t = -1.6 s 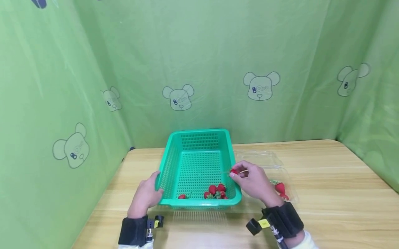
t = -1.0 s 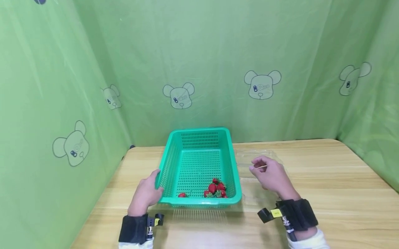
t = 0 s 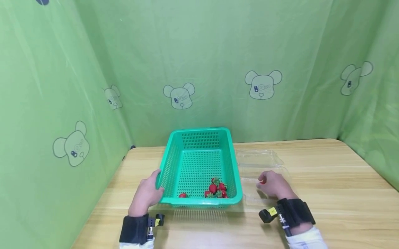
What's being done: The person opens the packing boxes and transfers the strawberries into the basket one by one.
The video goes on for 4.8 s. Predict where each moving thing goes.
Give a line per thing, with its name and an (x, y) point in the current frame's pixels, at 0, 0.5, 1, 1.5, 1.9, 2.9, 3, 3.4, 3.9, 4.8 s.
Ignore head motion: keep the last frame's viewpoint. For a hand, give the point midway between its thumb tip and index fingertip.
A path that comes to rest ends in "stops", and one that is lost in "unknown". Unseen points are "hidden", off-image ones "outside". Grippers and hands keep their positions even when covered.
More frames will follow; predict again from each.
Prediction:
red strawberry with long stem: (262, 181) (259, 184) (260, 178) (255, 175) (253, 175) (251, 193) (251, 193) (251, 190) (252, 187) (247, 180)
right hand: (267, 184) (267, 186) (263, 181) (258, 176) (256, 174) (258, 175) (258, 178) (260, 192) (258, 183) (253, 175)

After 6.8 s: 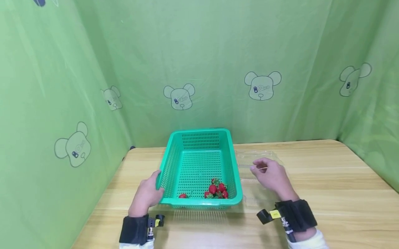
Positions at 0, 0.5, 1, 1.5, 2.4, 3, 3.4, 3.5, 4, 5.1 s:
large red strawberry: hidden hidden hidden hidden (264, 181) (262, 178) (261, 177) (261, 177) (259, 175) (256, 173)
right hand: (261, 165) (275, 173) (273, 177) (273, 186) (269, 185) (265, 181) (263, 179) (262, 179) (260, 177) (255, 173)

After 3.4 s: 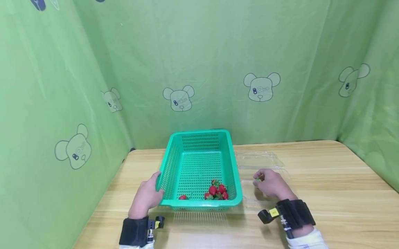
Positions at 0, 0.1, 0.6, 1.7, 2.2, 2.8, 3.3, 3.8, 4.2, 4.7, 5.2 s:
large red strawberry: (261, 178) (261, 178) (259, 175) (256, 174) (254, 173) (248, 175) (222, 185) (213, 196) stops
red strawberry with green cap: (283, 198) (283, 198) (283, 198) (283, 198) (283, 198) (283, 198) (283, 198) (283, 198) (283, 198) (283, 198) (273, 191)
right hand: (263, 180) (262, 180) (259, 177) (255, 174) (252, 172) (246, 173) (236, 172) (250, 169) (264, 172) (271, 180) (270, 179)

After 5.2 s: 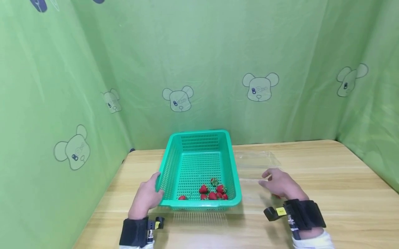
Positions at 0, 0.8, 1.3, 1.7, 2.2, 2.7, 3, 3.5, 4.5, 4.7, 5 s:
red strawberry with green cap: (273, 191) (259, 182) (259, 183) (257, 183) (256, 182) (255, 182) (254, 181) (252, 181) (248, 179) (247, 178) (246, 176)
right hand: (270, 179) (264, 181) (265, 185) (263, 184) (261, 182) (260, 181) (259, 181) (257, 179) (253, 175) (252, 174) (252, 172)

